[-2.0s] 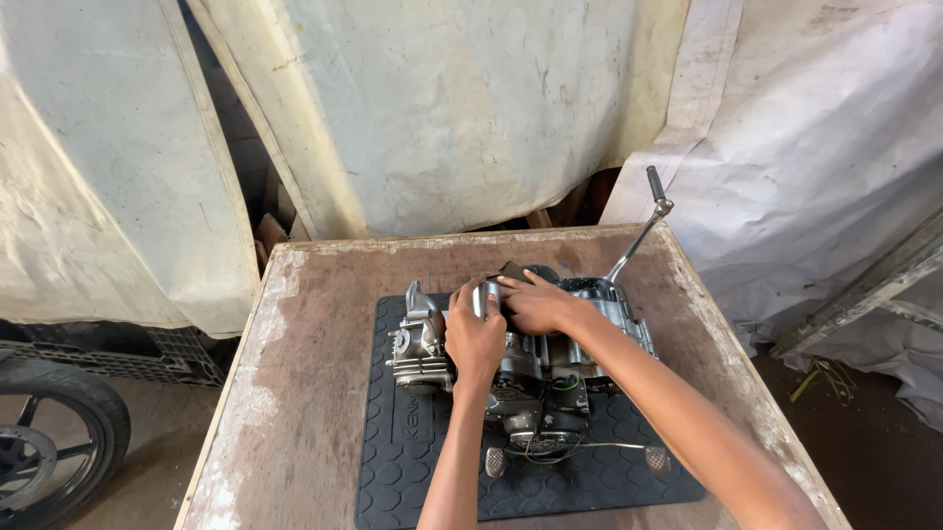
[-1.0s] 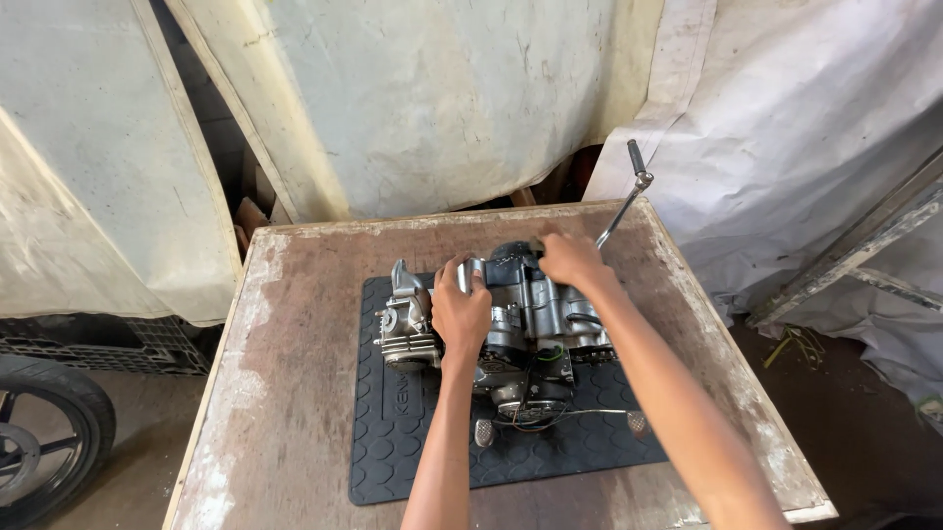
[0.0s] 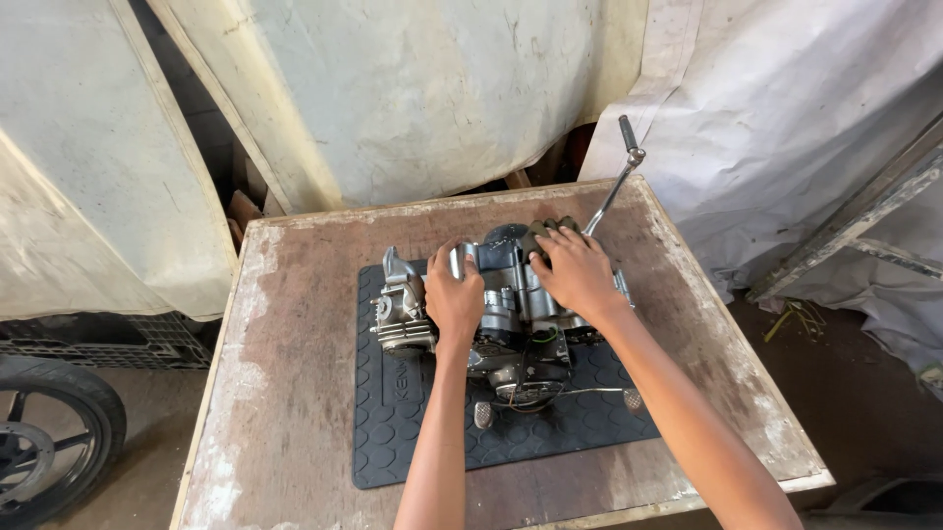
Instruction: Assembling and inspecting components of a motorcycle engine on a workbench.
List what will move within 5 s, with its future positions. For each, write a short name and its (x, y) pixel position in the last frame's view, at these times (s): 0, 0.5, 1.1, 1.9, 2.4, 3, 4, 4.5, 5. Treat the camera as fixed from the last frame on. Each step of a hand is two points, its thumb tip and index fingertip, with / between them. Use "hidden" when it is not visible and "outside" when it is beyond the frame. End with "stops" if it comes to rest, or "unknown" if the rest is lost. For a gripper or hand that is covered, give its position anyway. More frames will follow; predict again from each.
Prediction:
dark olive cloth: (551, 234) (565, 230) (537, 248) (563, 239) (551, 273) (527, 238) (544, 250) (541, 237) (537, 267)
right hand: (533, 257)/(539, 240) (557, 237)/(564, 236) (526, 254)/(527, 240) (527, 260)/(525, 252) (526, 317)/(520, 300) (508, 269)/(500, 249) (520, 285)/(515, 263) (512, 267)/(506, 230) (492, 313)/(509, 276)

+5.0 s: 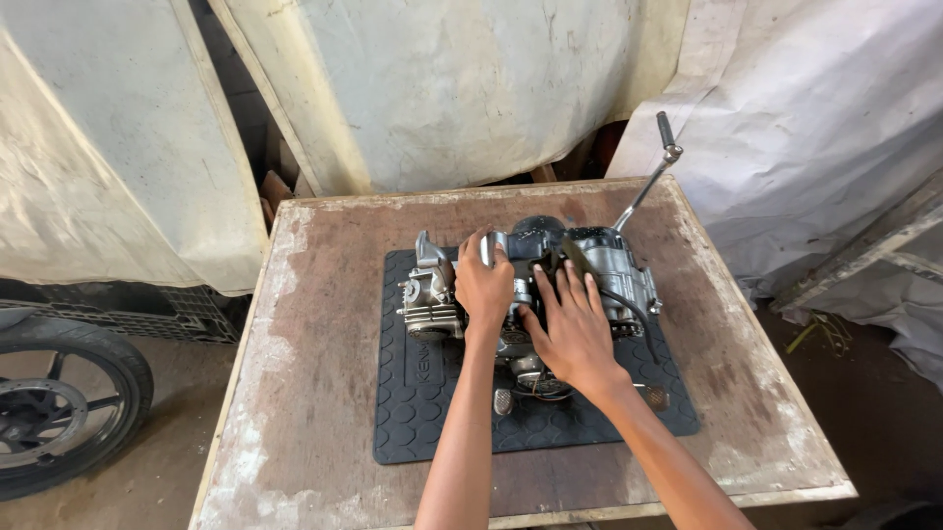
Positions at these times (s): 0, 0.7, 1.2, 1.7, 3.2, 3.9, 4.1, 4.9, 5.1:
dark olive cloth: (567, 261) (553, 225) (559, 262) (560, 234) (554, 228) (565, 273) (568, 251) (563, 250) (568, 270)
right hand: (520, 305)/(538, 269) (527, 251)/(533, 237) (537, 305)/(547, 284) (542, 260)/(552, 254) (540, 257)/(529, 238) (561, 327)/(549, 292) (546, 304)/(546, 273) (554, 306)/(545, 267) (562, 326)/(551, 287)

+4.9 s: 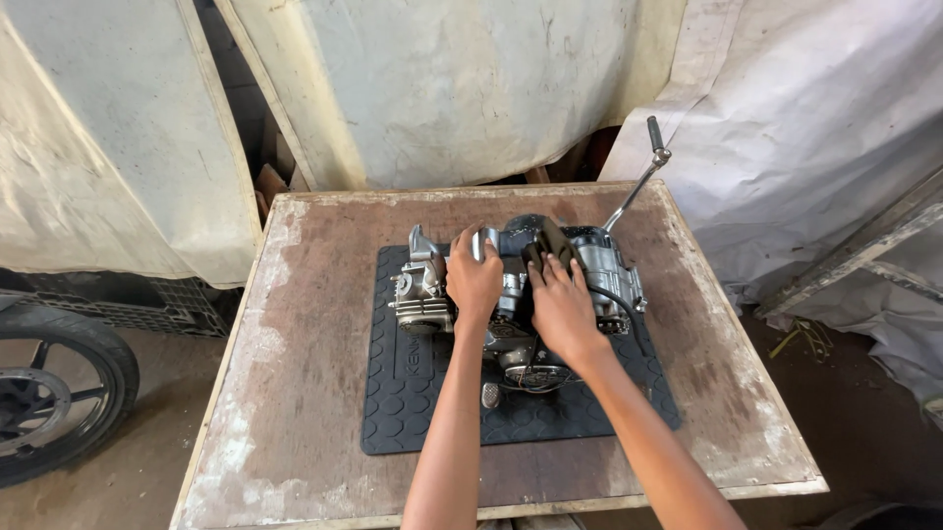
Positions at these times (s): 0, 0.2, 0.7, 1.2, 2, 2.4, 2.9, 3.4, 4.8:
dark olive cloth: (550, 247) (554, 267) (552, 247) (549, 241) (542, 227) (539, 248) (540, 275) (540, 222) (538, 227)
right hand: (540, 302)/(532, 264) (548, 322)/(537, 284) (525, 280)/(532, 260) (525, 275)/(525, 257) (511, 240)/(521, 230) (522, 274)/(526, 257) (520, 304)/(529, 280) (510, 242)/(517, 232) (516, 246)/(517, 236)

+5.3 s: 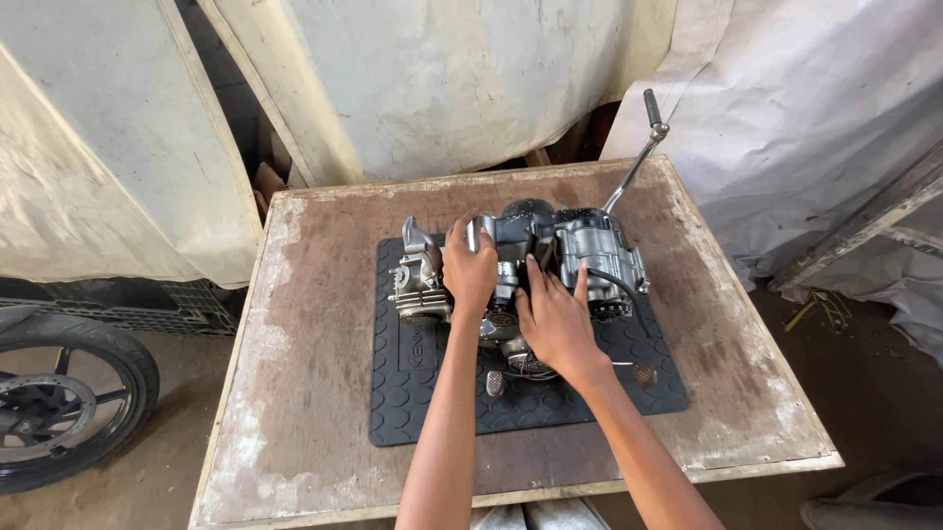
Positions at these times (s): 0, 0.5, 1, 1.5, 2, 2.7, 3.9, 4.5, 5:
dark olive cloth: (542, 253) (535, 230) (536, 224) (536, 248) (535, 210) (538, 241) (577, 205) (567, 236) (558, 213)
right hand: (522, 290)/(529, 260) (510, 245)/(517, 237) (502, 245)/(510, 236) (507, 277)/(517, 257) (497, 225)/(504, 216) (515, 271)/(516, 250) (575, 218)/(575, 211) (548, 266)/(550, 248) (545, 243)/(538, 221)

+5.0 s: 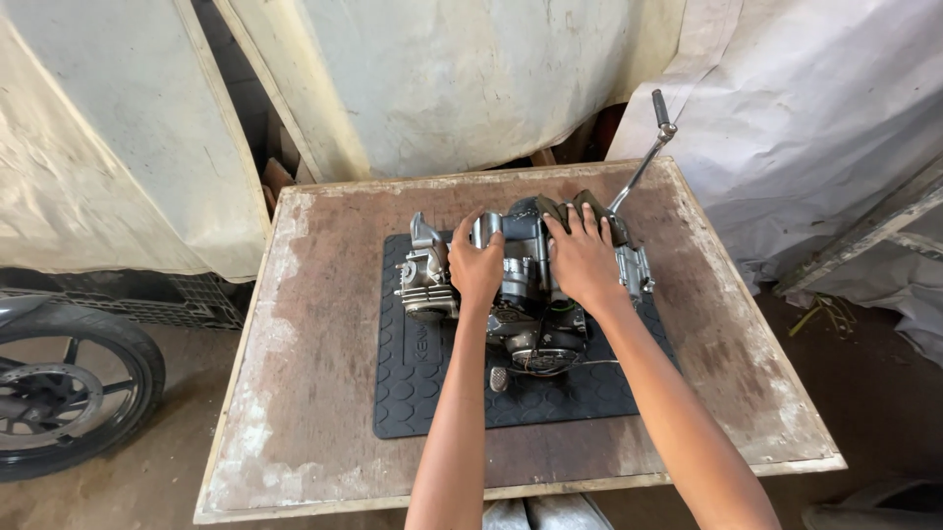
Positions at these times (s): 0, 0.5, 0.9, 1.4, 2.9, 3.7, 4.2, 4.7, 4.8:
dark olive cloth: (569, 211) (576, 256) (589, 235) (582, 236) (579, 263) (577, 232) (584, 271) (588, 253) (586, 235)
right hand: (555, 241)/(548, 218) (560, 293)/(560, 276) (556, 256)/(565, 264) (557, 272)/(557, 246) (551, 302)/(564, 276) (544, 269)/(554, 239) (539, 325)/(565, 288) (534, 290)/(553, 264) (533, 268)/(552, 245)

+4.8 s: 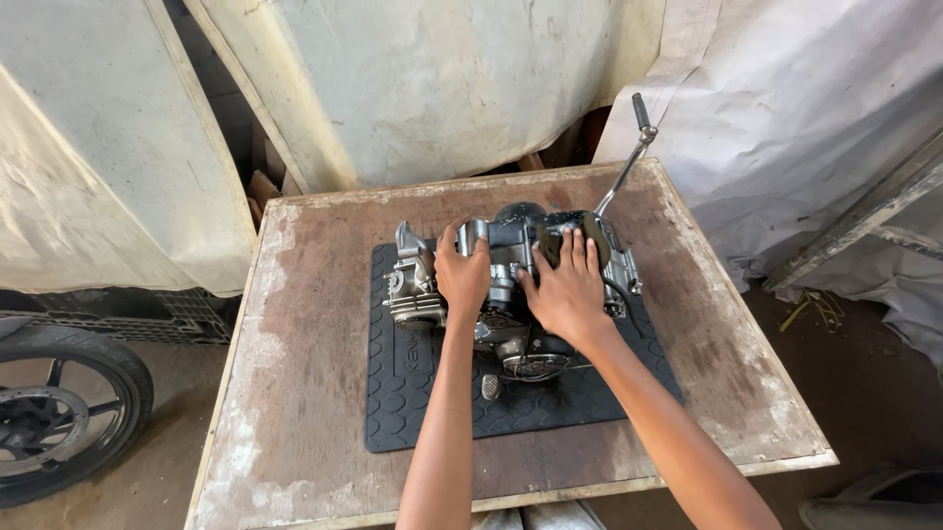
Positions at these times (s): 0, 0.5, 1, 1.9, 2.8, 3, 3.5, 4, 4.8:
dark olive cloth: (570, 238) (571, 214) (572, 244) (556, 241) (534, 255) (533, 253) (545, 246) (507, 252) (472, 253)
left hand: (479, 239)/(466, 217) (481, 240)/(469, 217) (482, 240)/(470, 217) (530, 235)/(524, 237) (520, 244)/(514, 247) (515, 235)/(511, 235) (485, 231)/(488, 240) (511, 239)/(499, 234) (524, 281)/(485, 242)
right hand: (519, 273)/(538, 249) (525, 235)/(535, 208) (530, 276)/(531, 250) (562, 218)/(555, 188) (560, 240)/(553, 218) (570, 221)/(557, 207) (572, 219)/(588, 206) (576, 213)/(572, 209) (568, 224)/(576, 217)

